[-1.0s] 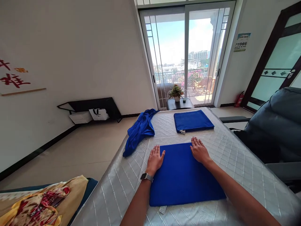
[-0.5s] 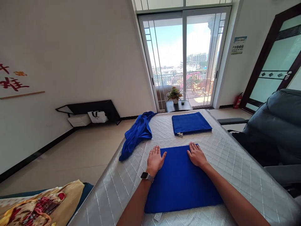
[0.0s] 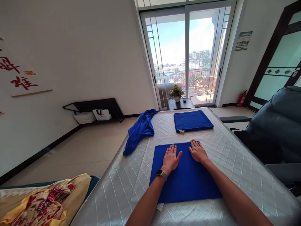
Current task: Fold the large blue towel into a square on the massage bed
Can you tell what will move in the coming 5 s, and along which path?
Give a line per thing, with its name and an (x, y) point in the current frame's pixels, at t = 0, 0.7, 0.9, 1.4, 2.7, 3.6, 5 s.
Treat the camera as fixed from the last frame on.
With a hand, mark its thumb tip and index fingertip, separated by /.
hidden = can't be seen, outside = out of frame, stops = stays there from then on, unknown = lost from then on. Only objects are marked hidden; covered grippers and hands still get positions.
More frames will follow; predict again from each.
left hand: (180, 153)/(176, 146) (164, 154)/(157, 147) (175, 155)/(169, 147) (177, 162)/(173, 152) (185, 179)/(182, 164) (186, 191)/(181, 173) (156, 205)/(154, 198)
right hand: (189, 148)/(191, 140) (192, 154)/(195, 146) (192, 153)/(195, 145) (192, 154)/(195, 146) (197, 169)/(199, 158) (197, 181)/(200, 167) (219, 183)/(214, 179)

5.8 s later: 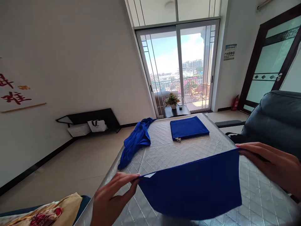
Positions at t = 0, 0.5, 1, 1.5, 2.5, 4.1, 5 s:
folded blue towel: (195, 187) (187, 111) (189, 124) (188, 125) (186, 126) (186, 133) (186, 133)
large blue towel: (135, 142) (135, 142) (135, 142) (135, 142) (135, 142) (183, 190) (189, 190)
left hand: (139, 180)/(140, 174) (162, 101)/(163, 106) (176, 131)/(176, 130) (174, 136)/(175, 134) (170, 136)/(170, 136) (152, 162)/(157, 161) (139, 160)/(142, 159)
right hand: (244, 159)/(237, 146) (211, 95)/(211, 98) (206, 124)/(204, 123) (206, 130)/(204, 129) (200, 134)/(197, 130) (214, 219)/(209, 207) (232, 198)/(233, 196)

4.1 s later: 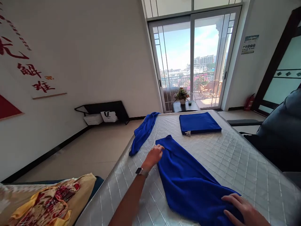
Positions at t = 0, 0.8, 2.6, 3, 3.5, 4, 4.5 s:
large blue towel: (193, 182) (200, 181) (193, 187) (194, 143) (192, 156) (194, 170) (192, 174)
left hand: (162, 152)/(167, 151) (150, 149)/(152, 148) (115, 158)/(118, 154) (120, 130)/(120, 128) (135, 179)/(137, 176) (132, 200)/(134, 198) (141, 162)/(146, 158)
right hand: (228, 214)/(222, 201) (254, 194)/(254, 193) unknown

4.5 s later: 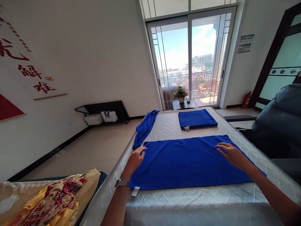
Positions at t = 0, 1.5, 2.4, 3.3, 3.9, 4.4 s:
left hand: (144, 152)/(148, 149) (152, 147)/(150, 141) stops
right hand: (218, 150)/(215, 147) (218, 139)/(219, 134) (183, 142)/(183, 136) (220, 139)/(222, 134) (219, 138)/(221, 133) (177, 147)/(177, 141)

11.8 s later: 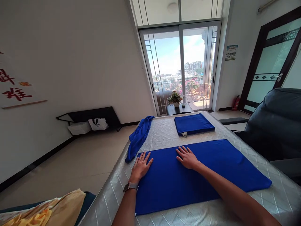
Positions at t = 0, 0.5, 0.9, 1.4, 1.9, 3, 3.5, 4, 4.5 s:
left hand: (152, 159)/(149, 152) (152, 158)/(149, 151) (147, 172)/(147, 162) (149, 194)/(147, 179) (148, 194)/(146, 179) (145, 198)/(144, 182) (150, 162)/(147, 155) (147, 160)/(144, 154) unknown
right hand: (176, 156)/(176, 149) (221, 145)/(222, 139) (222, 145)/(222, 139) (177, 170)/(177, 157) (220, 170)/(221, 158) (245, 172)/(244, 161) (192, 157)/(191, 149) (223, 144)/(223, 139) unknown

